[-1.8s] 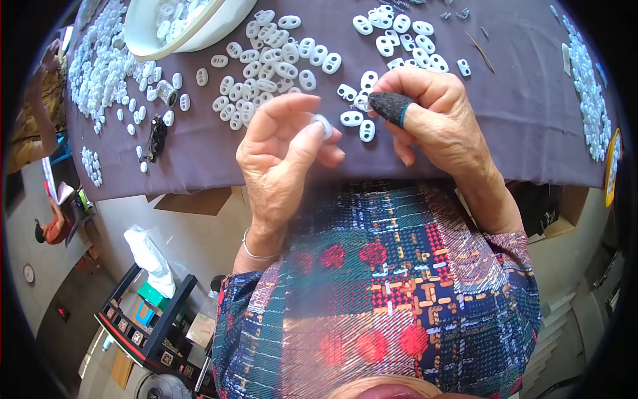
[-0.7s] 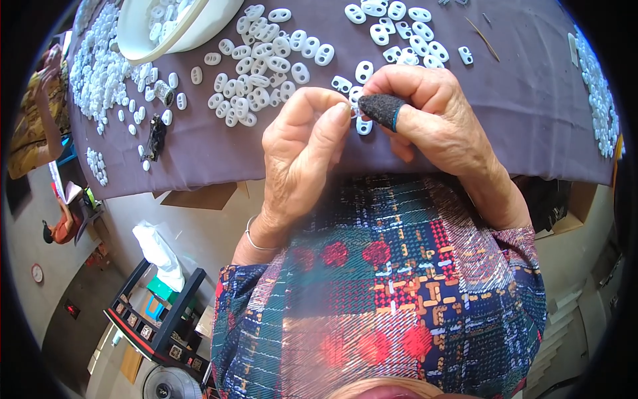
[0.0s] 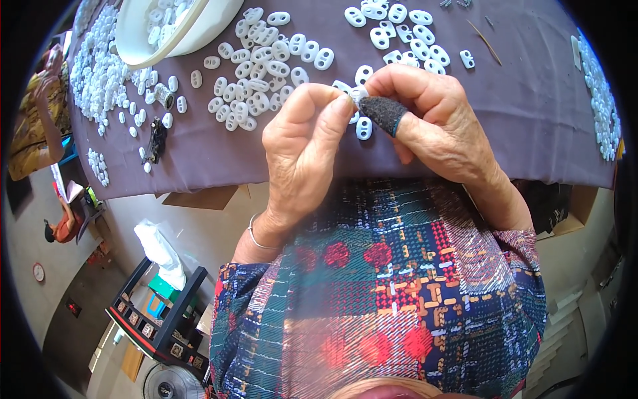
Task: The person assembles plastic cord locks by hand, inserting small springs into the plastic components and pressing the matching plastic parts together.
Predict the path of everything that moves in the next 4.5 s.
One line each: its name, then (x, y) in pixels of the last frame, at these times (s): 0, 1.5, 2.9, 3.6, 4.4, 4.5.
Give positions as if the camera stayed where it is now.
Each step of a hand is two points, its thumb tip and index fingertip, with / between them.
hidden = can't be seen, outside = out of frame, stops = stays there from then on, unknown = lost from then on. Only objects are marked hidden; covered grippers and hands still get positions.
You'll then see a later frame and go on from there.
white plastic cord lock plunger: (359, 95) (359, 96) (352, 94) (354, 94) (373, 98) (366, 103)
left hand: (344, 99)/(349, 106) (327, 97)/(348, 100) (339, 90)/(346, 95) (338, 91)/(348, 98) (358, 102)/(355, 104) (350, 108)/(348, 108)
right hand: (380, 108)/(365, 96) (390, 101)/(367, 99) (374, 104)/(359, 103) (371, 101)/(361, 104) (402, 124)/(377, 109) (400, 129)/(373, 113)

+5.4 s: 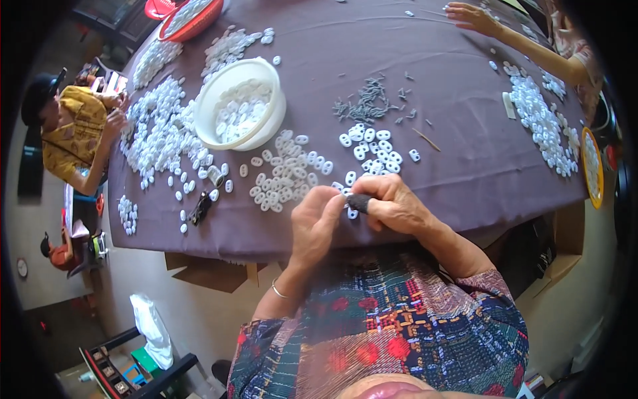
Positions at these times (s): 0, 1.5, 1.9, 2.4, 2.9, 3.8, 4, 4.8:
white plastic cord lock plunger: (348, 199) (364, 180) (364, 179) (365, 185) (359, 198) (350, 210) (348, 211) (344, 211)
small metal spring: hidden (358, 180) (357, 180) (356, 186) (351, 200) (343, 211) (344, 213) hidden
white oval cord lock shell: hidden hidden (319, 210) (321, 211) (334, 203) (334, 213) stops
left hand: (339, 197)/(340, 197) (320, 208)/(320, 192) (310, 220)/(301, 199) (321, 220)/(317, 209) (326, 202)/(329, 197) (329, 212)/(330, 210) stops
right hand: (359, 201)/(353, 206) (372, 180)/(366, 186) (372, 180)/(366, 185) (370, 187)/(365, 190) (366, 199)/(362, 198) (367, 213)/(359, 206) (364, 216)/(356, 210) (358, 215)/(353, 211)

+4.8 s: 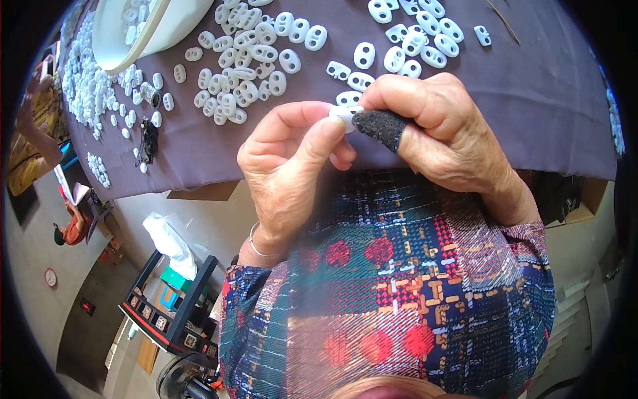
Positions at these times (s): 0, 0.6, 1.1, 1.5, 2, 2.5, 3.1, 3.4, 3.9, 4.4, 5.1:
white plastic cord lock plunger: (355, 114) (355, 111) (353, 101) (350, 102) (349, 109) (353, 114) (350, 120) (351, 122) (352, 125) (350, 113) hidden
white oval cord lock shell: (342, 119) (346, 113) (341, 104) (341, 105) (345, 110) (348, 115) (347, 122) (349, 123) (350, 126) (347, 114) hidden
left hand: (332, 124)/(331, 113) (339, 120)/(337, 110) (327, 109)/(329, 99) (331, 111)/(330, 100) (329, 111)/(332, 106) (332, 114)/(334, 111) (334, 120)/(335, 116) (335, 122)/(337, 117) (338, 128)/(338, 121) (328, 117)/(329, 109) (187, 37)/(167, 33)
right hand: (381, 123)/(372, 115) (378, 115)/(365, 116) (380, 107)/(369, 98) (379, 104)/(363, 95) (369, 137)/(357, 89) (370, 136)/(366, 105) (360, 135)/(358, 109) (364, 133)/(361, 112) (364, 139)/(359, 119) (350, 134)/(341, 94) (424, 71)/(409, 36)

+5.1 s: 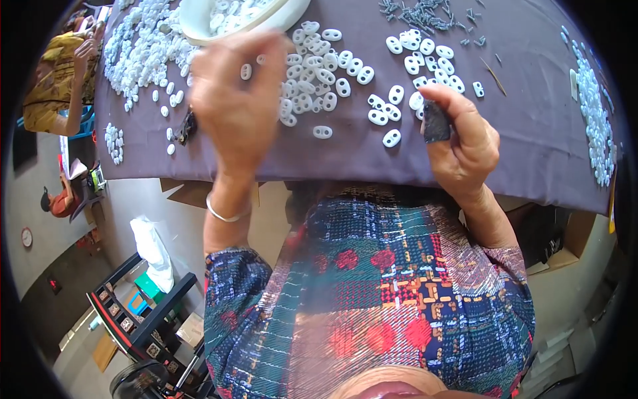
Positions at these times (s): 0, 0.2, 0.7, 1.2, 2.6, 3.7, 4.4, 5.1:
white plastic cord lock plunger: (376, 102) (376, 102) (374, 99) (378, 114) (387, 117) (438, 91) (433, 91) (424, 96)
small metal spring: hidden hidden hidden hidden hidden (368, 13) (401, 92) (411, 103)
left hand: (276, 45)/(265, 35) (354, 106)/(355, 90) (364, 102)/(359, 91) (362, 109)/(370, 100) (375, 111)/(384, 120) (366, 19)/(359, 16) (396, 91)/(386, 71) (403, 109)/(393, 86)
right hand: (433, 112)/(427, 86) (430, 122)/(428, 90) (421, 122)/(413, 92) (394, 133)/(387, 109) (408, 135)/(402, 113) (439, 112)/(444, 94) (441, 103)/(430, 90) (435, 117)/(424, 100)

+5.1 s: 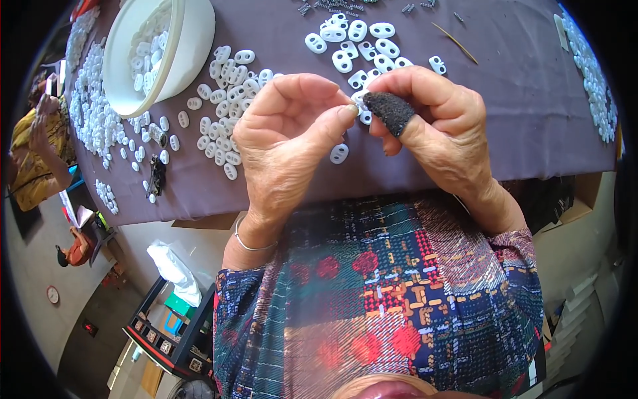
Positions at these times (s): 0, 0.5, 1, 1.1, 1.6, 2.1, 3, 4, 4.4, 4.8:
white plastic cord lock plunger: (365, 98) (363, 99) (360, 101) (362, 100) (365, 96) (368, 90) (375, 88) (372, 97) (363, 110) (358, 117)
small metal spring: (357, 104) (357, 103) (355, 104) (356, 103) (353, 101) (357, 100) (365, 91) (360, 105) (349, 114) (346, 120)
white oval cord lock shell: (335, 128) (335, 128) (335, 128) (335, 128) (335, 128) (335, 128) (335, 128) (295, 112) (325, 121) (332, 129)
left hand: (348, 114)/(330, 89) (347, 112)/(330, 89) (346, 108)/(328, 89) (348, 110)/(332, 90) (341, 109)/(326, 82) (352, 111)/(341, 105) (263, 126)/(248, 119) (292, 114)/(287, 90) (306, 120)/(313, 100) (316, 128)/(322, 111)
right hand: (389, 114)/(372, 95) (380, 105)/(370, 89) (375, 108)/(362, 92) (378, 109)/(364, 91) (385, 105)/(366, 92) (386, 106)/(368, 94) (392, 90)/(377, 84) (389, 113)/(376, 97) (387, 121)/(369, 104) (380, 119)/(366, 108)

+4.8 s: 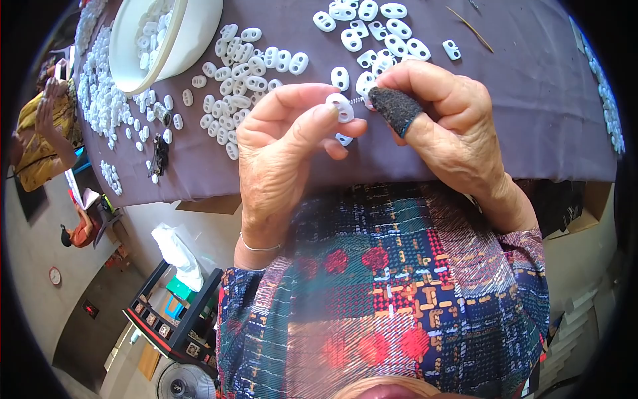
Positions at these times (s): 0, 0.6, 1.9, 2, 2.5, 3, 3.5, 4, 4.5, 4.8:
white plastic cord lock plunger: (369, 99) (360, 105) (355, 101) (357, 99) (359, 111) (360, 118) (359, 124) (358, 126) (356, 130) (356, 133)
white oval cord lock shell: (340, 108) (346, 108) (346, 101) (345, 101) (354, 115) (355, 121) (355, 125) (353, 127) (352, 130) (352, 132)
left hand: (323, 107)/(331, 90) (334, 109)/(334, 94) (337, 104)/(335, 92) (332, 101)/(333, 90) (333, 112)/(337, 105) (339, 119)/(339, 110) (343, 124)/(341, 121) (344, 125)/(341, 120) (345, 133)/(342, 127) (343, 135)/(341, 128)
right hand: (392, 102)/(378, 90) (384, 113)/(373, 97) (377, 111)/(365, 91) (373, 122)/(369, 90) (374, 135)/(367, 98) (364, 137)/(372, 115) (364, 137)/(372, 115) (365, 137)/(371, 124) (360, 149)/(363, 123) (359, 152)/(359, 122)

